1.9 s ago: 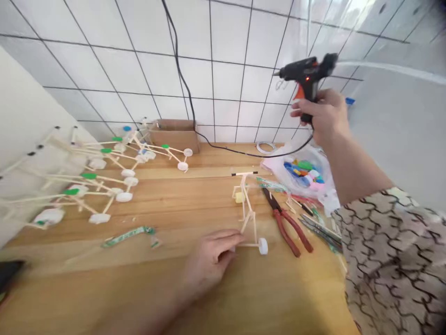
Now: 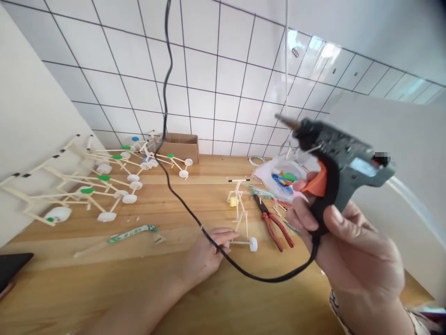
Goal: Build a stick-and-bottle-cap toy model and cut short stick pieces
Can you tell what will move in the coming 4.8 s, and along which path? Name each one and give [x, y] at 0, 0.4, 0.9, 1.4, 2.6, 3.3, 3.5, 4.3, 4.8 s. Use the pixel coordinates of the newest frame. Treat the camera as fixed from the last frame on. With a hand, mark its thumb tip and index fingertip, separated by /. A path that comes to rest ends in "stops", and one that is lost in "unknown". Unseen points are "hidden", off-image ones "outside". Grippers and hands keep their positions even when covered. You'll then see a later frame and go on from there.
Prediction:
black hot glue gun: [341, 163] [291, 208] [282, 241] [278, 240] [261, 269] [257, 262] stops
stick tricycle frame with yellow wheel: [239, 205] [239, 205] [239, 205] [239, 205] [239, 205] [239, 205] [252, 207] [252, 200] [255, 187]
stick axle with two white bottle-cap wheels: [240, 243] [241, 244] [241, 244] [241, 244] [247, 251] [247, 251] [247, 251] [240, 247] [243, 237]
left hand: [227, 246]/[240, 237] [228, 245]/[244, 237] [228, 246]/[241, 238] [228, 245]/[243, 238] [211, 274]/[217, 272] [211, 294]/[187, 320] [226, 273]/[221, 282] [227, 242]/[228, 235] [231, 237]/[229, 241]
right hand: [329, 202]/[319, 193] [297, 237]/[288, 227] [288, 263]/[272, 256] [283, 266]/[271, 255] [276, 300]/[270, 300] [274, 251]/[278, 264] [265, 225]/[273, 243] [258, 206]/[261, 220] [263, 195]/[265, 206]

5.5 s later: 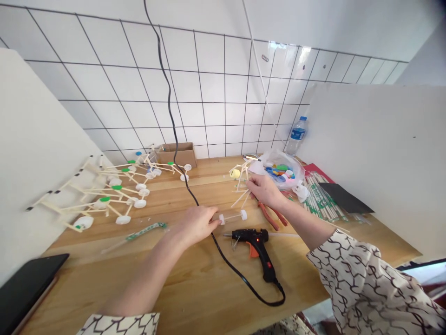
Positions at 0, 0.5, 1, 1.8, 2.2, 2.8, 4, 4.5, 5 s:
stick tricycle frame with yellow wheel: [244, 181] [241, 180] [238, 175] [229, 176] [229, 177] [229, 178] [223, 183] stops
stick axle with two white bottle-cap wheels: [233, 217] [231, 211] [230, 203] [230, 203] stops
left hand: [220, 221]/[220, 216] [214, 225]/[219, 215] [222, 211]/[217, 198] [220, 209]/[224, 201] [221, 210]/[225, 202] [221, 210]/[225, 202] [226, 209]/[229, 204] stops
right hand: [249, 184]/[251, 191] [247, 184]/[250, 191] [243, 182]/[245, 188] [233, 181]/[235, 186] [233, 181]/[235, 187] [233, 181]/[235, 188] [229, 179]/[234, 193] [233, 187]/[235, 190] [228, 190]/[230, 192]

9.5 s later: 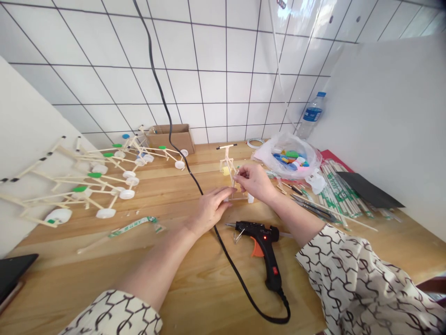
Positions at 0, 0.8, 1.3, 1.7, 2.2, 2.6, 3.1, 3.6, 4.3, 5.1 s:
right hand: [234, 177]/[236, 181] [238, 182]/[237, 184] [241, 187]/[239, 190] [242, 188]/[240, 190] [245, 190]/[245, 193] stops

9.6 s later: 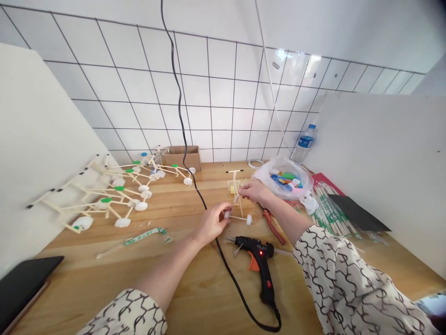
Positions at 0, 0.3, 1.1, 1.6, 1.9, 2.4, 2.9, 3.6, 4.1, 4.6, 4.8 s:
stick tricycle frame with yellow wheel: [236, 193] [235, 192] [238, 186] [239, 183] [237, 184] [233, 185] [233, 185] stops
left hand: [228, 220]/[235, 208] [228, 219]/[233, 208] [233, 194]/[236, 192] [236, 193]/[238, 192] [235, 194]/[234, 193] [230, 194]/[232, 194] [232, 193]/[233, 193] [234, 195]/[230, 189] [237, 197]/[231, 190] stops
right hand: [237, 192]/[241, 196] [232, 191]/[239, 194] [238, 187]/[241, 192] [235, 185]/[238, 190] [234, 187]/[237, 191] [231, 188]/[233, 192] [231, 187]/[233, 191] [231, 186]/[233, 190] [232, 187]/[234, 191] [232, 187]/[235, 190] [233, 186]/[238, 190]

